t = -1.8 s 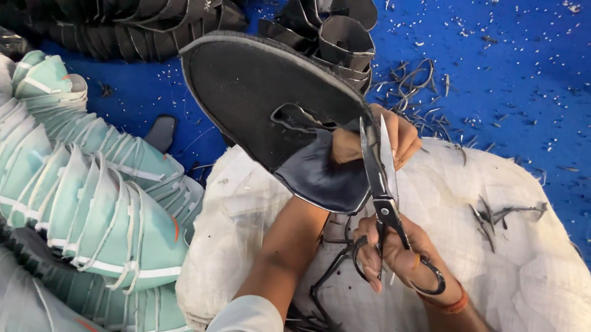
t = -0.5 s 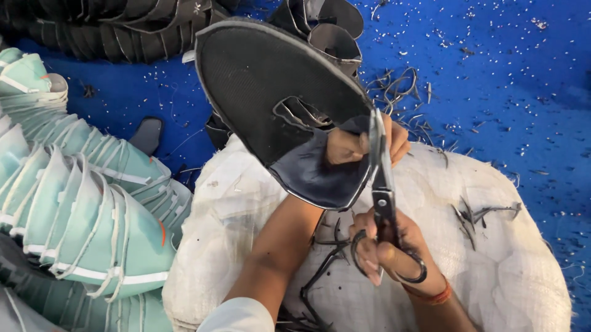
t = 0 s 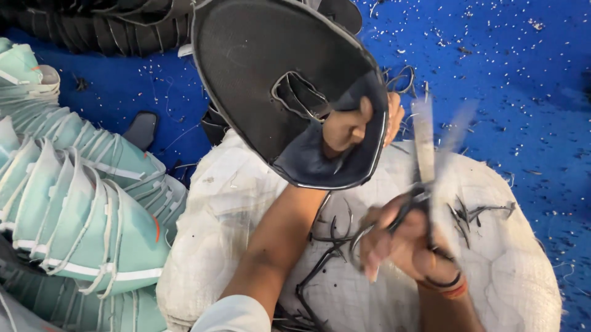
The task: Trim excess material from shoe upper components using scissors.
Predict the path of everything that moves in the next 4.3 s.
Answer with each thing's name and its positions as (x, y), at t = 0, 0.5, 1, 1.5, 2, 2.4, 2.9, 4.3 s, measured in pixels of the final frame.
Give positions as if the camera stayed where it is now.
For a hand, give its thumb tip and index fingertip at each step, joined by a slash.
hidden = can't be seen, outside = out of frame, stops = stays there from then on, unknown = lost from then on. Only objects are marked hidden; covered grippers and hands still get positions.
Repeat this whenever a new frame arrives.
large black-handled scissors: (423, 194) (413, 185) (430, 169) (516, 215) (503, 169) (449, 185) (438, 186) (432, 183)
black shoe upper with grey trim: (288, 92) (303, 88) (310, 88) (509, 119) (418, 148) (385, 139) (363, 137) (347, 155)
left hand: (366, 113)/(383, 126) (376, 98)/(388, 101) (378, 95)/(386, 97) (423, 148)/(435, 103) (385, 121)/(387, 103) (356, 111)/(357, 100) (338, 117)/(338, 105) (338, 142)/(339, 127)
right hand: (425, 253)/(388, 211) (403, 233)/(386, 216) (425, 212)/(404, 194) (502, 166)/(522, 135) (434, 207)/(462, 150) (446, 233)/(416, 175) (441, 238)/(413, 185) (432, 237)/(409, 191)

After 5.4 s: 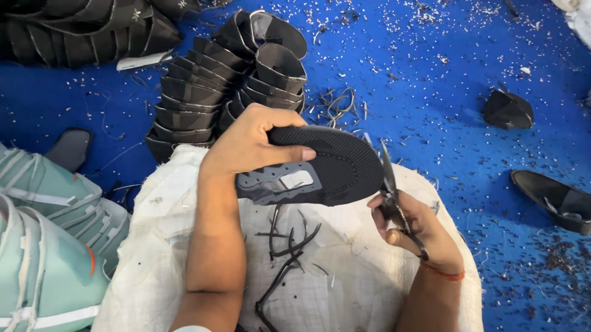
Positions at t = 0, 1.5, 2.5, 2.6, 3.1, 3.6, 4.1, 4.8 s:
large black-handled scissors: (392, 198) (449, 170) (399, 195) (401, 195) (399, 191) (400, 193) (408, 184) (406, 181)
black shoe upper with grey trim: (314, 166) (389, 148) (371, 127) (370, 127) (364, 123) (367, 124) (373, 129) (375, 131)
left hand: (311, 158)/(310, 141) (402, 166)/(391, 123) (378, 142)/(368, 108) (379, 142)/(370, 110) (376, 141)/(371, 111) (374, 139)/(369, 110) (388, 155)/(389, 123) (386, 157)/(387, 125)
right hand: (387, 240)/(372, 206) (400, 190)/(422, 167) (379, 215)/(380, 178) (380, 209)/(381, 176) (377, 207)/(381, 178) (377, 208)/(380, 184) (390, 214)/(391, 161) (387, 210)/(383, 169)

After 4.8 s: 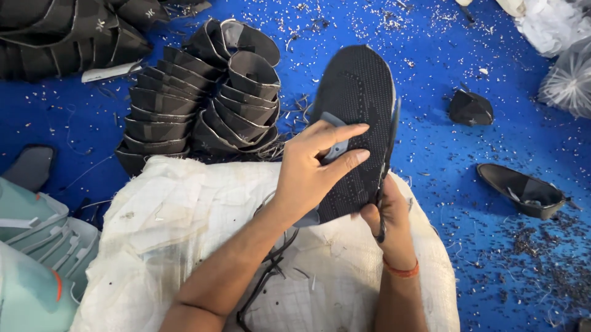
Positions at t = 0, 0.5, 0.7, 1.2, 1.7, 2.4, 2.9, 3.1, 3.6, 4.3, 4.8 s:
large black-handled scissors: (384, 180) (393, 174) (391, 175) (393, 171) (390, 175) (450, 168) (341, 192) (345, 188) (348, 188) (341, 194) (352, 207)
black shoe upper with grey trim: (353, 134) (357, 136) (358, 135) (350, 134) (351, 134) (367, 164) (298, 114) (293, 112) (307, 118) (308, 120) (320, 121)
left hand: (364, 157)/(363, 127) (368, 171)/(373, 142) (366, 170)/(372, 141) (357, 174)/(367, 150) (354, 178)/(366, 156) (357, 189)/(362, 168) (329, 141)/(298, 92) (326, 138)/(294, 90) (335, 157)/(316, 99) (318, 141)/(309, 104) (332, 145)/(329, 114)
right hand: (368, 209)/(362, 170) (384, 214)/(367, 171) (370, 202)/(365, 180) (385, 215)/(369, 180) (372, 202)/(372, 184) (396, 185)/(414, 164) (352, 243)/(312, 197) (353, 235)/(318, 200) (339, 228)/(324, 198) (331, 231)/(318, 190) (329, 220)/(331, 199)

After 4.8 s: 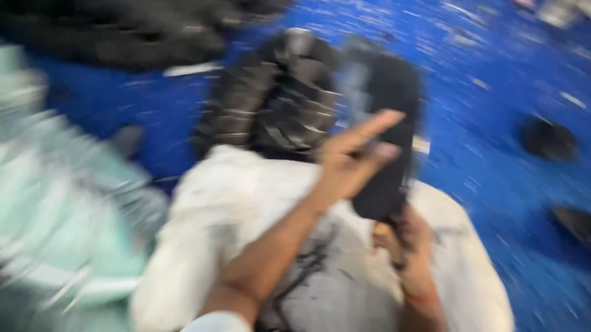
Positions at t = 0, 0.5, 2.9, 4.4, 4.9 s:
large black-handled scissors: (403, 217) (408, 207) (464, 214) (411, 148) (412, 156)
black shoe upper with grey trim: (383, 124) (403, 120) (412, 151) outside outside
left hand: (392, 149)/(394, 118) (401, 150)/(406, 114) (432, 223)/(437, 202) (319, 142)/(317, 143) (322, 147)/(321, 148)
right hand: (377, 225)/(381, 205) (429, 207)/(431, 188) (472, 206)/(484, 198) (382, 156)/(396, 148) (387, 158)/(404, 150)

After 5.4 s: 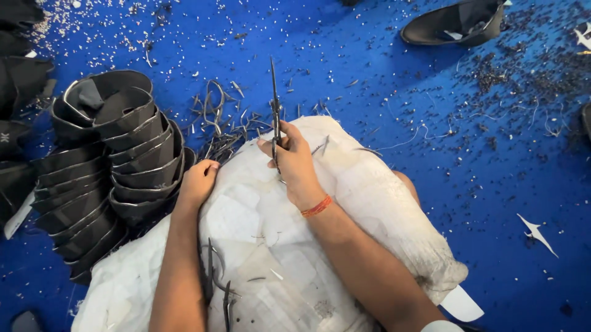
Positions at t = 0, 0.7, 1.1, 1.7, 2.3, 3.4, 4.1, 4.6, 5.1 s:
large black-handled scissors: (276, 120) (275, 125) (273, 123) (394, 21) outside outside (359, 60) hidden hidden
black shoe upper with grey trim: hidden outside outside outside outside outside (365, 67) (305, 59) (246, 51)
left hand: (215, 164)/(216, 163) (216, 163)/(217, 162) (217, 162)/(219, 161) (215, 158)/(217, 158) (219, 154)/(220, 153) (214, 145)/(216, 145) (226, 139)/(230, 139) (221, 132)/(222, 128) (166, 93)/(130, 71)
right hand: (258, 143)/(268, 124) (260, 142)/(267, 129) (259, 142)/(265, 129) (387, 60)/(388, 39) outside (431, 34)/(470, 5) (349, 82)/(368, 66) unknown

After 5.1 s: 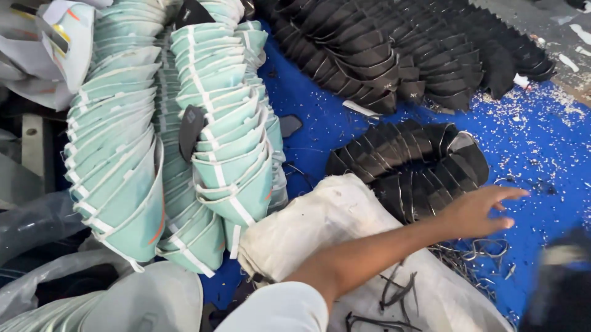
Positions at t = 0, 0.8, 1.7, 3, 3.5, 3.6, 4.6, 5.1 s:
large black-handled scissors: hidden outside outside (576, 307) (408, 305) (413, 302) (434, 301) (444, 301)
black shoe upper with grey trim: (561, 286) (522, 284) (516, 278) (446, 235) (424, 198) (425, 197) (429, 204) (451, 207)
left hand: (505, 224)/(521, 195) (530, 247)/(529, 231) (541, 271)/(542, 269) (515, 220)/(552, 223) (474, 190)/(499, 182) (474, 190)/(498, 183) (485, 207)/(508, 212) (481, 226)/(515, 225)
right hand: (538, 310)/(557, 310) (551, 323)/(581, 327) (532, 295)/(554, 303) (504, 301)/(534, 293) outside/(377, 307) outside/(379, 307) outside/(406, 309) outside/(415, 305)

